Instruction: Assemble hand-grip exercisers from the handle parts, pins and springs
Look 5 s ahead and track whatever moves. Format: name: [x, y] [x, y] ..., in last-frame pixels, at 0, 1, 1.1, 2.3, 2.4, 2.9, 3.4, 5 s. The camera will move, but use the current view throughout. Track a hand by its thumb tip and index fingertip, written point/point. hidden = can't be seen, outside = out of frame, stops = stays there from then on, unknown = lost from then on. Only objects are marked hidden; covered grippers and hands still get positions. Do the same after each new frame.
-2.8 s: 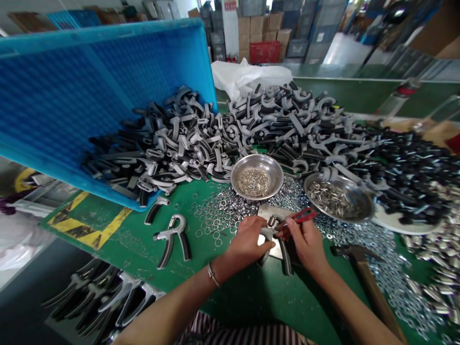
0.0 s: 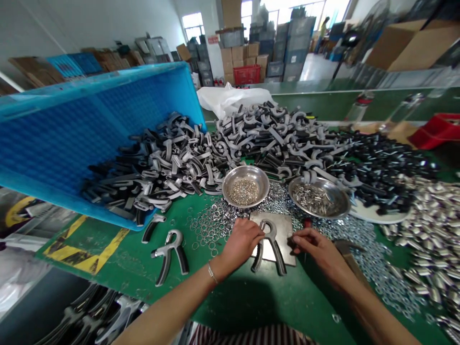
wooden-handled claw hammer: [352, 264] [352, 264] [352, 264] [334, 263] [332, 263] [306, 248] [309, 250] hidden
grey and black hand-grip exerciser: [269, 241] [263, 241] [262, 240] [262, 241] [262, 241] [263, 240] [269, 238] [176, 250]
left hand: [264, 237]/[264, 236] [237, 200]/[242, 198] [236, 193]/[241, 192] [238, 192]/[239, 190] [239, 208]/[239, 206] [258, 222]/[259, 223] [263, 217]/[261, 219] [173, 254]/[175, 248]
right hand: [294, 236]/[294, 238] [266, 237]/[265, 239] [266, 237]/[265, 238] unknown

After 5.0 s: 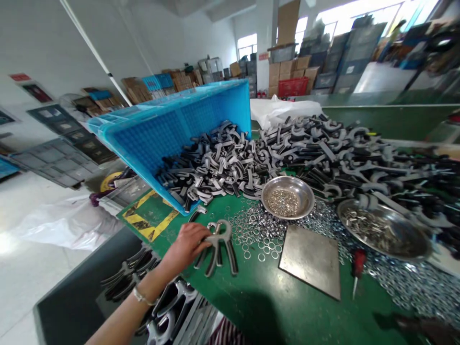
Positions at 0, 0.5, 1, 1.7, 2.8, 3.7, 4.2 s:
short grey and black handle part: [196, 214] [201, 211] [246, 247] outside [293, 272] [306, 268] [308, 320]
silver coil spring: hidden hidden hidden outside [327, 295] [337, 281] [307, 291]
left hand: [218, 243]/[218, 239] [203, 216]/[196, 219] unknown

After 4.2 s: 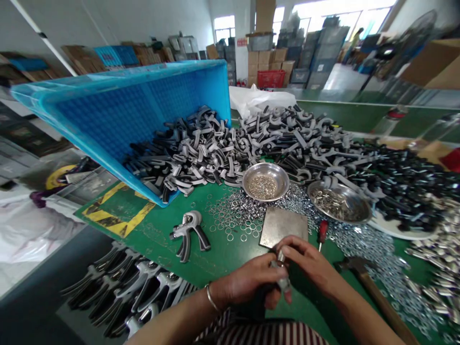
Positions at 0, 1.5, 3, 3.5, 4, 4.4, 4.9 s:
short grey and black handle part: [282, 279] [276, 244] [284, 233] [281, 235] [274, 243] [279, 254] [281, 255]
silver coil spring: [281, 257] [272, 222] hidden hidden [273, 233] [275, 239] [276, 239]
left hand: [284, 276]/[288, 269] [286, 224]/[284, 230] unknown
right hand: [281, 245]/[277, 249] [301, 253]/[292, 237] [297, 253]/[302, 243] [301, 251]/[299, 252] unknown

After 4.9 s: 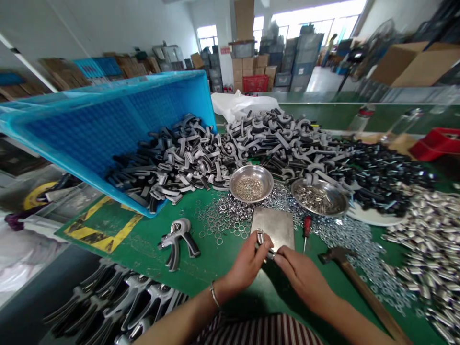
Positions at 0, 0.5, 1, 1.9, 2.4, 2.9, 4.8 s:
wooden-handled claw hammer: [356, 281] [356, 281] [356, 281] [356, 281] [351, 279] [344, 264] [334, 245]
short grey and black handle part: [267, 252] [273, 259] [270, 250] [271, 228] stops
silver coil spring: [260, 238] [268, 250] [261, 234] hidden hidden [280, 218] [279, 220]
left hand: [267, 242]/[269, 246] [274, 249]/[275, 250] [267, 237]/[269, 239] [300, 211]/[296, 208] [312, 201]/[314, 203] [313, 195]/[311, 195] [274, 215]/[271, 218]
right hand: [275, 257]/[277, 269] [279, 252]/[276, 279] [272, 257]/[275, 265] [339, 273]/[329, 282] [366, 303]/[362, 296] [344, 268]/[344, 281] [340, 267]/[336, 267]

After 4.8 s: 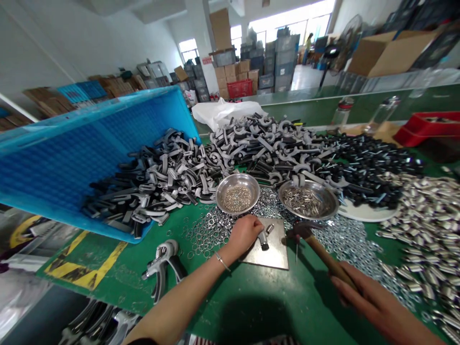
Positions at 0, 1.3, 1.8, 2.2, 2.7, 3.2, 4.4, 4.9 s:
wooden-handled claw hammer: [323, 256] [337, 266] stops
short grey and black handle part: [262, 240] [266, 250] [274, 267] [281, 283] [293, 308] [277, 320] [285, 335] [270, 248]
hooked grey and black handle part: hidden hidden hidden [197, 150] [251, 320] [250, 292] [261, 297] [254, 254]
silver coil spring: [270, 229] [282, 249] [281, 254] [280, 258] [279, 263] [270, 264] [278, 292] [274, 256]
left hand: [263, 225]/[261, 228] [245, 211]/[248, 199] [229, 155]/[232, 157] [201, 148]/[200, 144] [256, 293]/[265, 314] [259, 268]/[260, 276] [278, 336]/[257, 285] [274, 229]/[265, 224]
right hand: [334, 279]/[331, 279] [284, 256]/[277, 249] unknown

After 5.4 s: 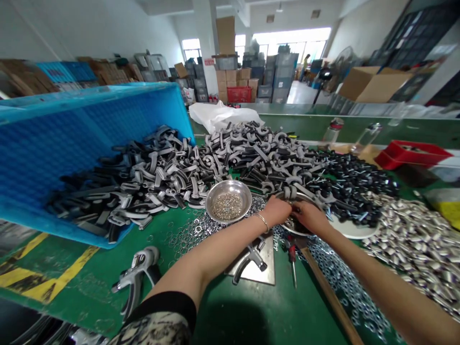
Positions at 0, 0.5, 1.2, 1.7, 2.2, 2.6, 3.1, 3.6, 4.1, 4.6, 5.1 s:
wooden-handled claw hammer: [319, 278] [319, 278] [319, 278] [319, 278] [319, 278] [310, 265] [339, 291] [329, 287] [313, 283] stops
red-handled screwdriver: [293, 255] [293, 255] [293, 255] [293, 255] [293, 255] [293, 255] [293, 255] [291, 243] [267, 230] stops
short grey and black handle part: [258, 260] [258, 260] [259, 261] [258, 262] [259, 262] [256, 264] [256, 272] [261, 283] [260, 274] stops
hooked grey and black handle part: [243, 264] [243, 264] [243, 267] [250, 244] [247, 242] [249, 243] [238, 249] [243, 266] [243, 252] stops
silver coil spring: [260, 245] [260, 245] [262, 247] [260, 247] [259, 247] [258, 247] [253, 247] [248, 246] [248, 241] stops
left hand: [287, 213]/[285, 215] [264, 220]/[267, 220] [254, 244]/[249, 244] [252, 266]/[258, 249] [249, 264]/[256, 248] [251, 268]/[255, 249] [244, 253]/[240, 233] [248, 273]/[248, 251] [249, 267]/[247, 245] stops
right hand: [293, 213]/[293, 212] [298, 213]/[298, 216] [271, 270]/[270, 273] [272, 243]/[272, 248] [266, 240]/[265, 244] [313, 273]/[321, 277] [338, 289]/[341, 290] [284, 250]/[289, 248] [259, 231]/[259, 236] [255, 235]/[257, 237] [258, 233]/[257, 236]

